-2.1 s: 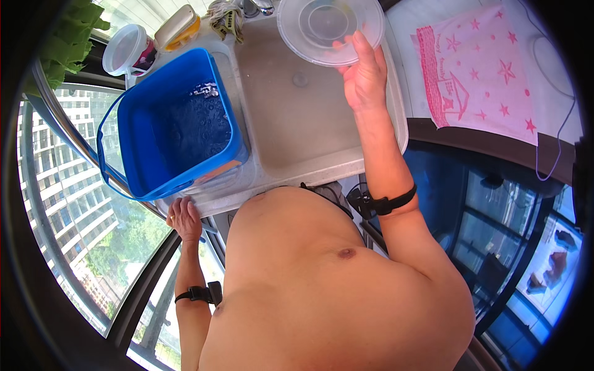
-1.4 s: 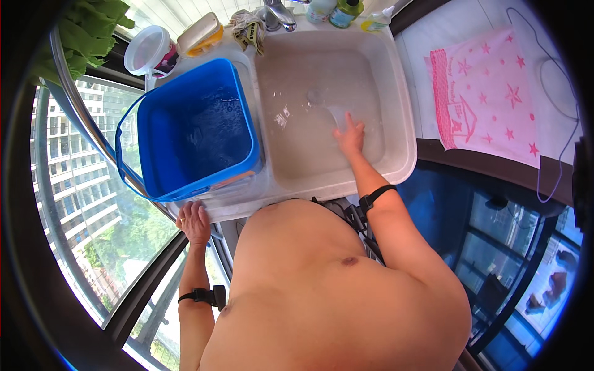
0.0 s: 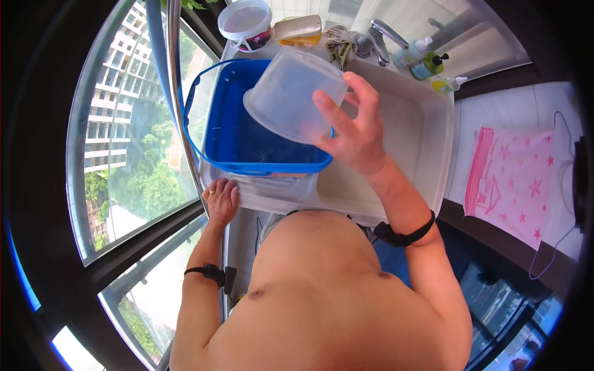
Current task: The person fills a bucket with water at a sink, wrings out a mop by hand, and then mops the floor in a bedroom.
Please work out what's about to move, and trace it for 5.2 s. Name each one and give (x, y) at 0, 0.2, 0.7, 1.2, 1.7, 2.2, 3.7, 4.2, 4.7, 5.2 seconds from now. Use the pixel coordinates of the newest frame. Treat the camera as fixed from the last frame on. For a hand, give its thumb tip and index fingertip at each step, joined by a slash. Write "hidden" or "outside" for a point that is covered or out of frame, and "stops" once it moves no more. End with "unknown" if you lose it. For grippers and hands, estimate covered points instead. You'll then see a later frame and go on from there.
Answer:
clear round plastic container: (295, 96) (378, 84) (384, 164) (380, 119) (335, 78) (393, 98) (400, 168) (392, 140) (345, 82) (323, 91)
blue square bucket: (252, 125) (252, 125) (252, 125) (252, 125) (252, 125) (252, 125) (252, 125) (252, 125) (268, 118) (265, 119)
left hand: (236, 189)/(235, 184) (235, 191)/(234, 185) (235, 190)/(234, 183) (235, 190)/(234, 183) (236, 190)/(235, 184) (234, 227)/(224, 221) (265, 265)/(264, 266) (191, 153)/(177, 141) (218, 140)/(189, 104) (218, 141)/(190, 105)
right hand: (318, 125)/(320, 90) (373, 112)/(401, 86) (375, 168)/(390, 158) (398, 133)/(393, 126) (341, 100)/(371, 63) (394, 126)/(427, 103) (393, 174)/(409, 166) (407, 151)/(402, 148) (365, 91)/(384, 68) (329, 126)/(358, 90)

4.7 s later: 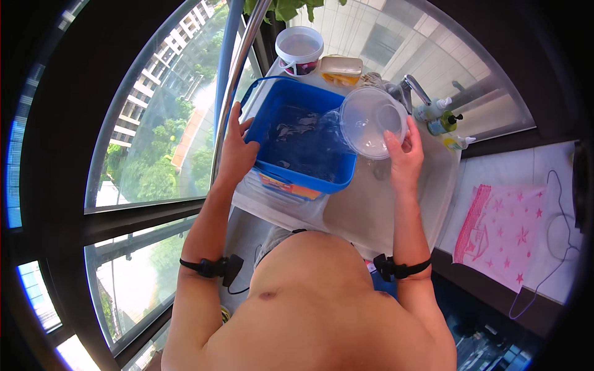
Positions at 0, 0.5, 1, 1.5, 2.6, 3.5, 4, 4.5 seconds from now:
clear round plastic container: (373, 122) (357, 125) (398, 205) (399, 178) (414, 143) (393, 159) (366, 116) (406, 134)
right hand: (388, 133)/(407, 117) (353, 156)/(386, 129) (390, 212)/(405, 202) (411, 189)/(407, 187) (407, 157)/(435, 146) (408, 171)/(406, 166) (371, 132)/(400, 108) (398, 154)/(430, 139)

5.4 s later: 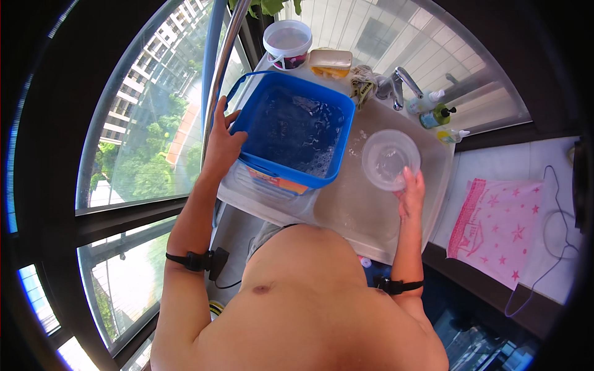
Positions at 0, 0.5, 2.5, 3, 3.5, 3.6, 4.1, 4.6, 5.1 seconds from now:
clear round plastic container: (391, 160) (338, 112) (374, 211) stops
blue square bucket: (292, 132) (284, 132) (294, 201) (294, 201) (304, 145) (306, 144) (331, 145) (309, 160) (317, 244)
green mop with steel handle: (219, 74) (219, 74) (369, 206) (483, 340) (453, 358) (446, 359) (411, 365) (418, 338) outside
left hand: (242, 134)/(222, 98) (245, 131)/(224, 97) (389, 232)/(373, 218) (248, 173)/(252, 170) (233, 114)/(242, 118) (226, 101)/(229, 106) (298, 38)/(309, 49) (271, 22)/(267, 35) (387, 133)/(384, 148)
right hand: (404, 170)/(406, 164) (341, 136)/(372, 104) (419, 289)/(443, 230) (466, 325)/(487, 309) (432, 340)/(447, 334) (426, 341)/(441, 335) (385, 343)/(398, 341) (369, 338)/(380, 341) outside

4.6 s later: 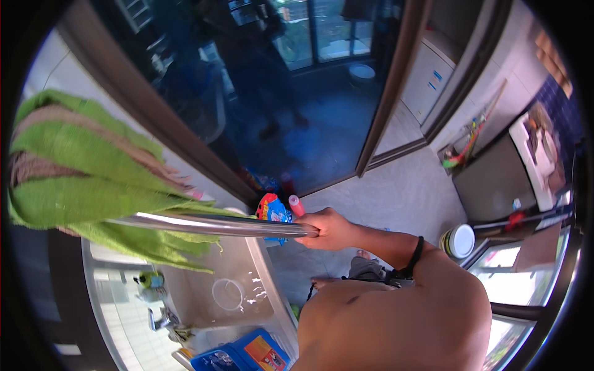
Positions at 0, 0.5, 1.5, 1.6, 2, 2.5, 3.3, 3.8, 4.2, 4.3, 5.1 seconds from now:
blue square bucket: (239, 355) (275, 328) (455, 142) (455, 140) (454, 129) (444, 109) (398, 71) (360, 56) (333, 42) (331, 40) (278, 24)
green mop with steel handle: (246, 227) (327, 193) (516, 173) (517, 173) (500, 169) (468, 145) (442, 116) (414, 82) (384, 61) (383, 60) (306, 30)
left hand: outside (181, 355)/(187, 351) (414, 158)/(414, 165) (417, 158)/(416, 163) (425, 147)/(421, 150) (415, 125)/(413, 128) (371, 99)/(374, 101) (337, 89)/(342, 88) (319, 77)/(325, 77) (318, 75)/(324, 75) (289, 51)/(287, 50)
right hand: (301, 241)/(295, 227) (370, 204)/(368, 192) (494, 179)/(496, 179) (495, 179)/(496, 180) (482, 190)/(486, 190) (469, 164)/(470, 164) (453, 130)/(455, 129) (424, 92)/(426, 91) (391, 66)/(393, 65) (389, 65)/(391, 63) (314, 30)/(316, 30)

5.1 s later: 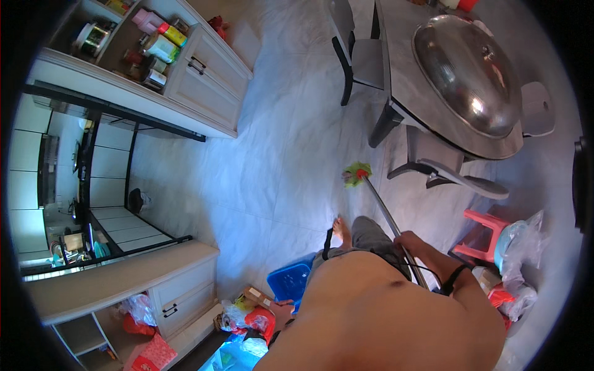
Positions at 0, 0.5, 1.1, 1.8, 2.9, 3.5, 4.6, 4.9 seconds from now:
blue square bucket: (290, 281) (256, 205) (234, 113) (240, 44) outside outside outside outside
green mop with steel handle: (388, 218) (358, 139) (310, 42) outside outside outside outside outside
left hand: (290, 301)/(286, 304) (234, 232)/(239, 237) (215, 134)/(217, 136) (231, 58)/(226, 59) outside outside outside outside
right hand: (393, 245)/(397, 248) (365, 162)/(369, 164) (310, 55)/(312, 56) (311, 2)/(312, 3) outside outside outside outside

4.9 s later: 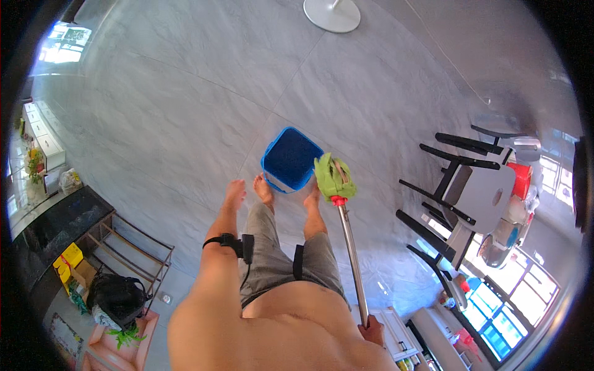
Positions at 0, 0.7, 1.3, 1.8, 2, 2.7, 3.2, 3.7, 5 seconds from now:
green mop with steel handle: (354, 264) (377, 206) (336, 191) (404, 277) (409, 241) (424, 234) (399, 234) (385, 219) (407, 242)
left hand: (242, 178)/(243, 182) (259, 200)/(260, 187) (367, 204)/(364, 190) (402, 289)/(412, 176) (402, 262)/(408, 170) (416, 234)/(409, 166) (393, 197)/(352, 115) (368, 192)/(361, 141) (365, 247)/(394, 169)
right hand: (358, 326)/(367, 324) (383, 212)/(382, 209) (342, 249)/(337, 234) (454, 297)/(434, 213) (436, 231)/(414, 159) (444, 247)/(435, 154) (438, 252)/(413, 169) (424, 229)/(386, 168) (439, 221)/(401, 154)

